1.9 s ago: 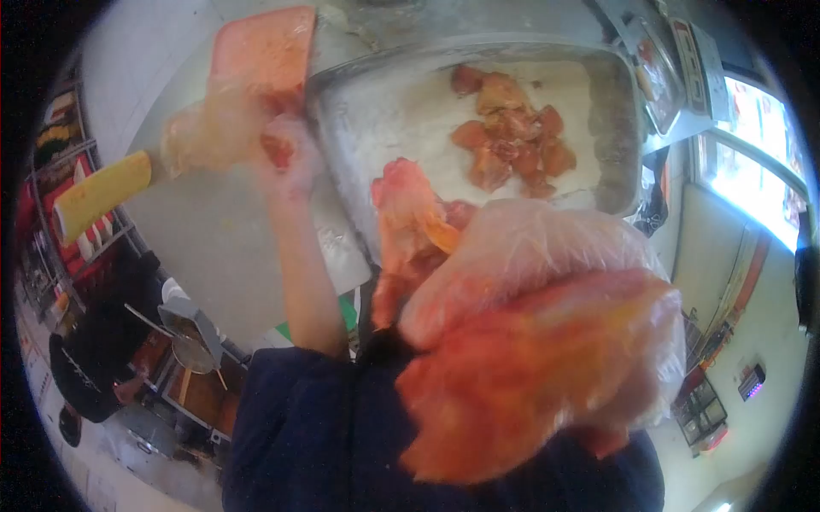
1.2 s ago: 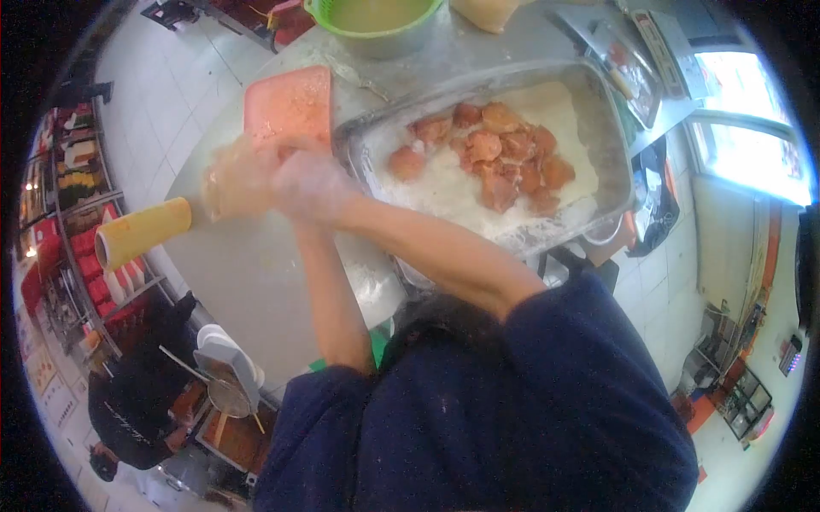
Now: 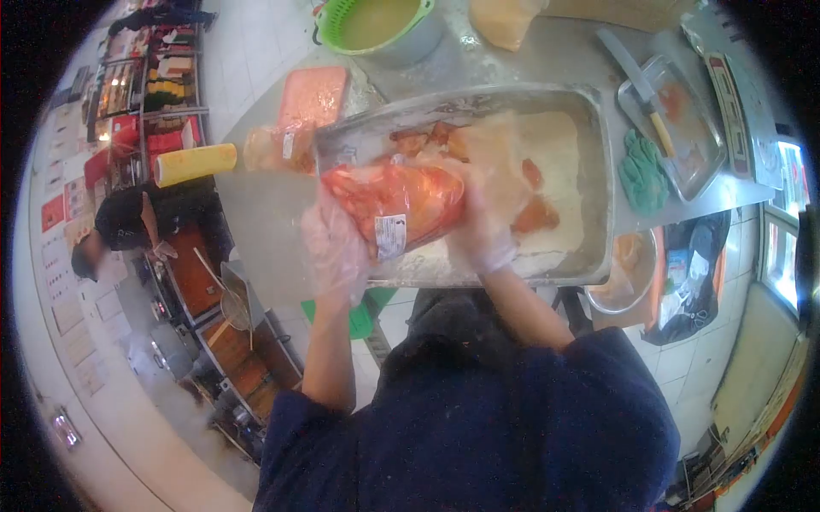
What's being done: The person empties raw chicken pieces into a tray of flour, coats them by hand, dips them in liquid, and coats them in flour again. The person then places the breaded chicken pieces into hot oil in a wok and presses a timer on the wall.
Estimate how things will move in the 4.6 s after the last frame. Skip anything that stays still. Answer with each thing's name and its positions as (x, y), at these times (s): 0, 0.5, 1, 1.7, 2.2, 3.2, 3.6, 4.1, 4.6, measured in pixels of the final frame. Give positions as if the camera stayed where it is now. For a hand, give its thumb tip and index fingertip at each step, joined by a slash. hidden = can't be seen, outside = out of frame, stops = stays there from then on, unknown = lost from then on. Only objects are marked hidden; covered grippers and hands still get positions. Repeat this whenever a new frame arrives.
clear labelled bag of raw chicken: (400, 202) (357, 230) (276, 224) (325, 399) (324, 423) hidden hidden hidden hidden
white plastic flour bag: hidden hidden hidden hidden hidden (379, 226) (397, 168) (423, 240) (341, 368)
left hand: (325, 181)/(353, 173) (257, 232)/(300, 222) (157, 272)/(165, 235) (326, 399)/(337, 381) (332, 407)/(333, 401) (443, 313)/(444, 312) (419, 323)/(417, 322) (399, 335)/(397, 333) (337, 372)/(330, 359)
right hand: (460, 183)/(446, 160) (461, 179)/(445, 165) (490, 199)/(486, 200) (323, 407)/(310, 401) (320, 448)/(317, 446) (428, 263)/(430, 258) (398, 163)/(390, 161) (407, 206)/(407, 198) (354, 376)/(350, 360)

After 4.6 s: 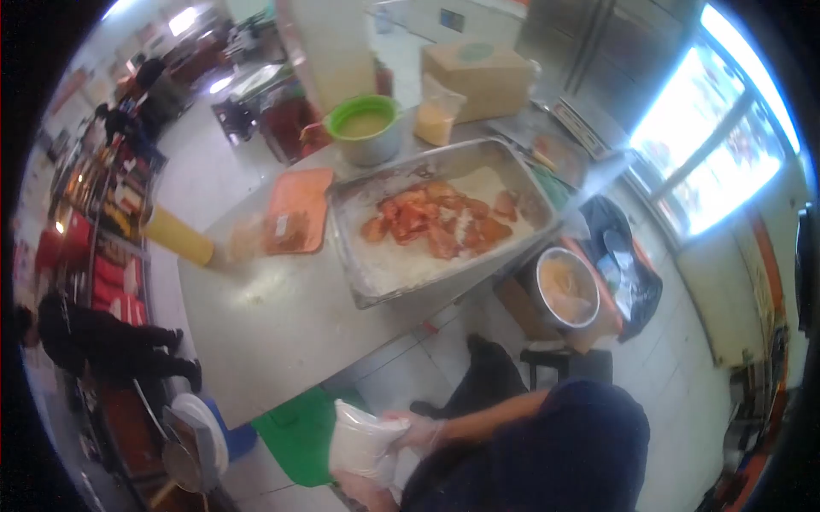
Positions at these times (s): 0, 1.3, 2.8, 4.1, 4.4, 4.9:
white plastic flour bag: (363, 442) (306, 287) (273, 270) (274, 269) (268, 278) (273, 249)
wooden-handled knife: (528, 154) hidden (293, 247) (276, 299) (336, 209) (549, 171)
left hand: (358, 450)/(341, 445) (283, 292)/(273, 295) (257, 253)/(255, 250) (246, 261)/(244, 259) (225, 285)/(222, 283) (302, 227)/(286, 233)
right hand: (386, 442)/(373, 427) (533, 134)/(531, 134) (303, 252)/(310, 254) (271, 286)/(278, 298) (354, 225)/(358, 224) (547, 171)/(552, 178)

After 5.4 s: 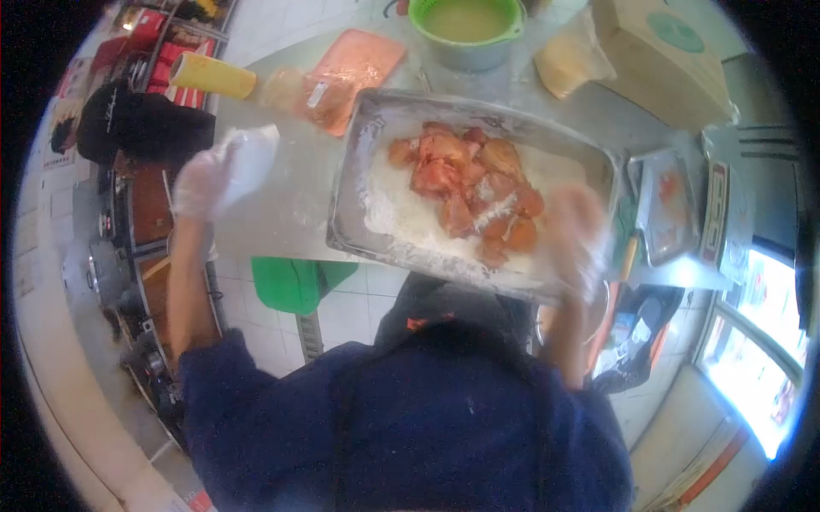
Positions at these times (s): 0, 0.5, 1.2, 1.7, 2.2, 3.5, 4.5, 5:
white plastic flour bag: (243, 164) (492, 175) (527, 186) (479, 141) (598, 225) (450, 133) (293, 183) (293, 183)
pile of chicken pieces: (468, 189) (468, 189) (468, 189) (468, 189) (468, 189) (468, 189) (456, 171) (459, 160)
left hand: (228, 152)/(224, 154) (419, 177)/(423, 162) (456, 178)/(467, 162) (418, 136)/(423, 123) (543, 189)/(539, 178) (410, 86)/(398, 74) (329, 169)/(326, 164) (431, 134)/(440, 135)
right hand: (558, 192)/(555, 189) (538, 202)/(527, 149) (527, 225)/(550, 188) (459, 183)/(480, 147) (608, 253)/(626, 240) (453, 184)/(422, 155) (435, 160)/(452, 144) (488, 164)/(490, 177)

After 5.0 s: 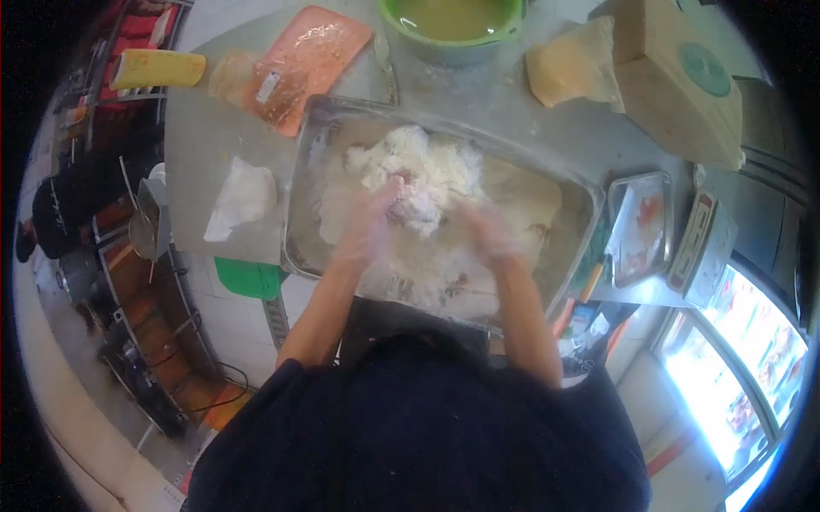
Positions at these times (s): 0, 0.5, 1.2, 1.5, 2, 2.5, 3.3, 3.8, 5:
pile of chicken pieces: (420, 186) (389, 188) (428, 213) (424, 186) (400, 177) (418, 226) (405, 189) (408, 198) (432, 193)
left hand: (388, 171)/(400, 161) (352, 143)/(368, 146) (401, 201)/(420, 218) (367, 151)/(362, 159) (367, 149)/(377, 143) (406, 188)/(400, 196) (356, 139)/(377, 142) (389, 193)/(399, 187) (421, 170)/(427, 168)
right hand: (453, 197)/(455, 203) (406, 168)/(416, 169) (467, 224)/(464, 221) (498, 213)/(503, 200) (396, 213)/(394, 172) (466, 217)/(467, 216) (439, 181)/(443, 171) (444, 210)/(441, 205) (456, 192)/(463, 178)

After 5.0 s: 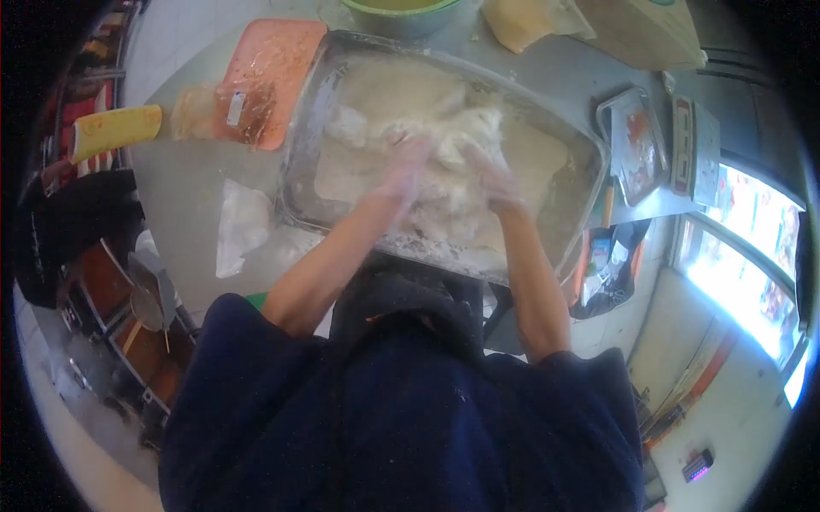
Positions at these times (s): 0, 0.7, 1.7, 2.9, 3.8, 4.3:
pile of chicken pieces: (438, 160) (424, 159) (436, 162) (427, 160) (399, 114) (415, 144)
left hand: (424, 137)/(425, 137) (407, 160)/(399, 162) (418, 149)/(428, 146) (378, 137)/(394, 147) (368, 93)/(337, 93) (391, 144)/(379, 156)
right hand: (466, 149)/(465, 136) (471, 159)/(473, 153) (469, 170)/(463, 166) (498, 162)/(485, 162) (397, 115)/(388, 103) (441, 186)/(440, 164)

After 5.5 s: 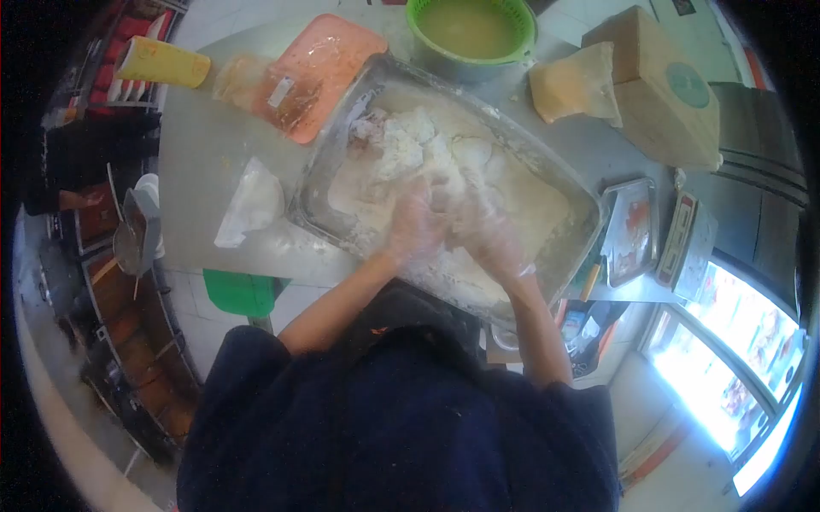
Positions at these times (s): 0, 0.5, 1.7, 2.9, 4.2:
pile of chicken pieces: (423, 166) (404, 179) (386, 190) (416, 174) (408, 192)
flour-coated chicken piece: (451, 205) (500, 73) hidden hidden hidden
left hand: (459, 209)/(447, 182) (397, 162)/(386, 142) (459, 181)/(439, 157) (421, 126)/(412, 110) (389, 197)/(370, 183)
right hand: (459, 218)/(460, 196) (502, 67)/(518, 72) (444, 198)/(446, 162) (481, 178)/(487, 167) outside

